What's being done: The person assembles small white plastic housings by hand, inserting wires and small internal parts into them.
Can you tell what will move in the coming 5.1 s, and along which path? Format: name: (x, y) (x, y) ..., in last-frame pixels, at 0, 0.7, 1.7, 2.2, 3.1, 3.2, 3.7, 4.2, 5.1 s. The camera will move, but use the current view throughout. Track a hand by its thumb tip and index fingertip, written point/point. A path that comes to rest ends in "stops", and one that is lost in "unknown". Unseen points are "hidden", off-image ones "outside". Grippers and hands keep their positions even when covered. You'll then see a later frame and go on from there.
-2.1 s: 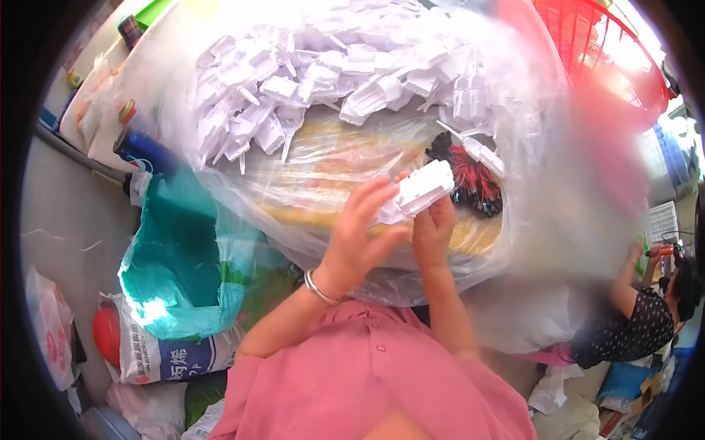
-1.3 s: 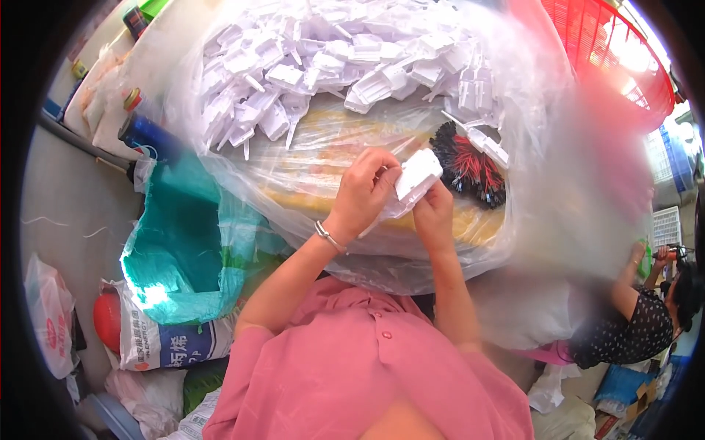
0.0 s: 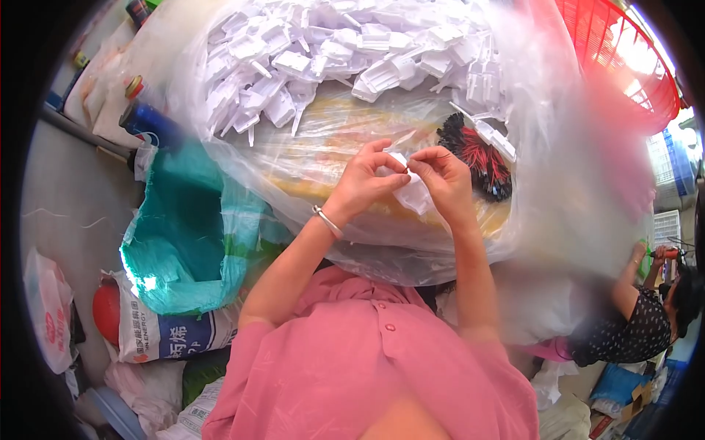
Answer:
white plastic housing: (410, 189) (408, 198) (401, 191) (398, 185) (399, 186) (397, 186) (401, 197) (391, 183) (395, 182)
thin red and black wire: (407, 169) (400, 174) (396, 168) (394, 170) (392, 173) (392, 173) (392, 177) (386, 169) (392, 166)
left hand: (404, 180)/(402, 170) (399, 192)/(398, 189) (394, 180)/(395, 176) (393, 178)/(395, 176) (388, 180)/(387, 177) (388, 181)/(388, 176) (388, 184)/(389, 180) (381, 176)/(383, 168) (383, 167)/(389, 166)
right hand: (412, 164)/(412, 162) (408, 168)/(411, 164) (402, 172)/(399, 161) (405, 171)/(400, 154) (402, 178)/(402, 160) (401, 178)/(401, 162) (399, 181)/(400, 178) (393, 183)/(392, 180) (398, 172)/(399, 168)

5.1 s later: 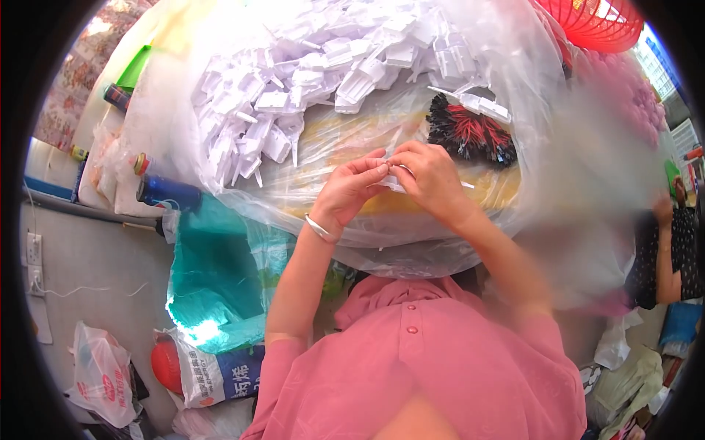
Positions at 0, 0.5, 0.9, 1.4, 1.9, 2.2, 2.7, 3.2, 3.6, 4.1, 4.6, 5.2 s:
white plastic housing: (397, 179) (385, 159) (403, 174) (420, 199) (413, 198) (299, 235) hidden hidden hidden hidden hidden hidden
white plastic housing: (358, 86) (358, 86) (358, 86) (358, 86) (358, 86) (358, 86) (337, 105) (379, 165) (383, 177) (413, 165) (371, 146) (387, 155)
thin red and black wire: (389, 165) (393, 169) (399, 161) (404, 162) (394, 156) hidden hidden hidden hidden hidden hidden hidden
thin red and black wire: hidden hidden hidden hidden hidden hidden hidden hidden hidden (417, 148) (420, 174) (414, 178)
left hand: (381, 169)/(387, 166) (383, 169)/(384, 163) (391, 166)/(396, 153) (402, 178)/(406, 182) (391, 175)/(402, 179) (264, 220)/(278, 224) (285, 230)/(252, 201) (379, 177)/(363, 149) (380, 188)/(387, 173) (418, 178)/(425, 173) (387, 165)/(390, 162) (406, 179)/(408, 176)
right hand: (396, 169)/(396, 165) (400, 170)/(399, 179) (408, 160)/(411, 157) (423, 148)/(410, 144) (409, 141)/(401, 138) (347, 160)/(337, 146) (339, 128)/(341, 122) (456, 152)/(453, 140) (461, 155)/(462, 143) (437, 183)/(442, 166) (453, 193)/(450, 180) (420, 183)/(421, 182)

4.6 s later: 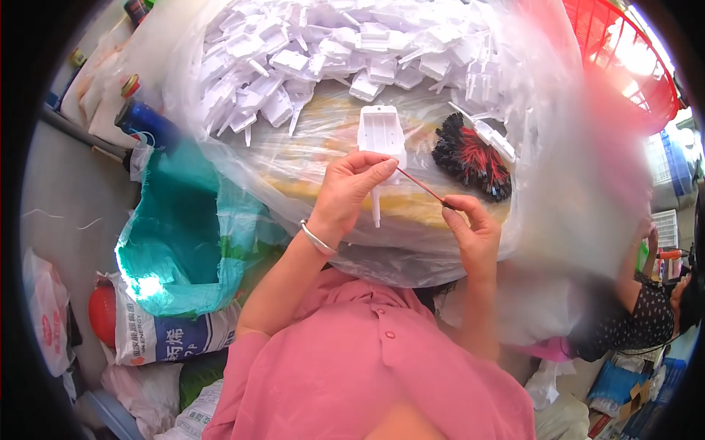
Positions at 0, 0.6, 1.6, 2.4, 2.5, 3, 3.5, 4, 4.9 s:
white plastic housing: (381, 141) (395, 155) (396, 156) (398, 160) (399, 160) (423, 172) (410, 164) (394, 192) (400, 195)
thin red and black wire: (421, 185) (413, 186) (410, 162) (409, 164) (408, 165) (408, 158) (394, 152) (393, 160) (391, 175)
left hand: (392, 166)/(395, 163) (406, 185)/(407, 183) (397, 188)/(379, 143) (400, 191)/(383, 146) (399, 191)/(384, 146) (401, 190)/(398, 149) (392, 155)/(390, 153) (396, 165)/(396, 157) (380, 169)/(390, 166)
right hand: (445, 212)/(446, 199) (418, 193)/(418, 192) (419, 174)/(423, 174) (419, 177)/(422, 176) (416, 177)/(419, 177) (416, 175)/(422, 165) (459, 169)/(465, 157) (389, 176)/(393, 162) (404, 184)/(402, 177)

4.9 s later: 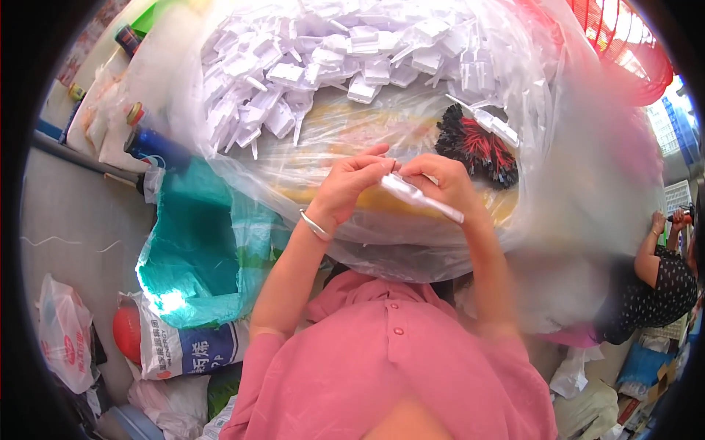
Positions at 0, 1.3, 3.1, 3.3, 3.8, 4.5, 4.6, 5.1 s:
thin red and black wire: (395, 173) (396, 171) (394, 170) (395, 165) (394, 164) (400, 161) (401, 164) (406, 155)
left hand: (384, 168)/(394, 164) (393, 180)/(396, 176) (389, 181)/(395, 175) (388, 172)/(394, 166) (388, 174)/(392, 165) (394, 172)/(397, 169) (397, 174)/(401, 168) (396, 173)/(407, 170)
right hand: (409, 180)/(406, 173) (403, 171)/(399, 166) (403, 175)/(404, 170) (402, 174)/(401, 165) (402, 170)/(402, 164) (417, 164)/(410, 145) (411, 165)/(407, 155) (417, 143)/(421, 141)

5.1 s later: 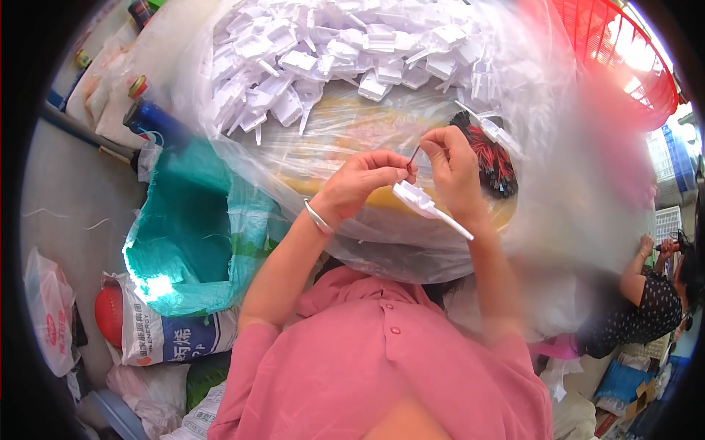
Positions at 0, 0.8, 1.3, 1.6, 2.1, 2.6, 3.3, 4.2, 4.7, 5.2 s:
white plastic housing: (416, 199) (177, 210) hidden hidden hidden hidden hidden hidden hidden hidden
white plastic housing: (390, 69) (390, 69) (418, 68) (400, 193) (394, 201) (425, 185) (396, 161) (398, 162) (394, 155) (403, 157)
left hand: (403, 172)/(414, 170) (157, 215)/(160, 212) (290, 178)/(293, 162) (388, 194)/(393, 161) (380, 200)/(394, 185) (426, 187)/(435, 183) (407, 172)/(408, 169) (397, 175)/(387, 137) (396, 177)/(381, 134) (404, 184)/(389, 136)
right hand: (426, 145)/(430, 144) (394, 92)/(393, 81) (442, 68)/(445, 56) (425, 172)/(415, 158) (492, 174)/(497, 175) (448, 192)/(452, 187) (437, 190)/(446, 170) (430, 181)/(433, 179) (423, 169)/(427, 169) (422, 171)/(426, 171)

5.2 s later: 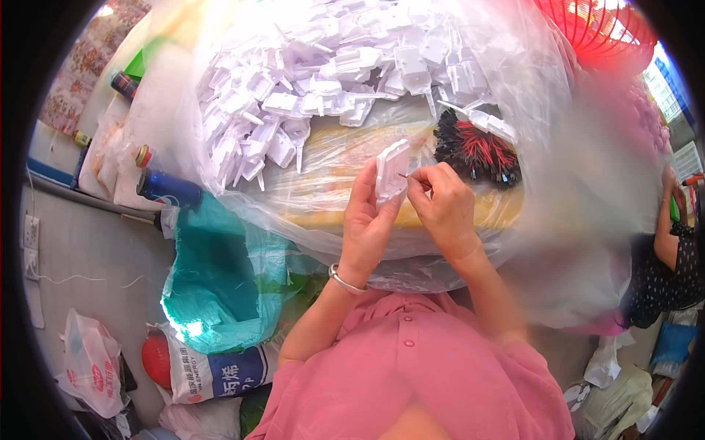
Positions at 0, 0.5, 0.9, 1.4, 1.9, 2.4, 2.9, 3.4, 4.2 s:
right hand: (413, 183)/(418, 182) (414, 182)/(417, 181) (413, 182)/(416, 181) (414, 178)/(418, 177) (410, 179)/(415, 180) (411, 177)/(417, 180) (407, 169)/(407, 177) (402, 174)/(405, 179) (402, 174)/(408, 177)

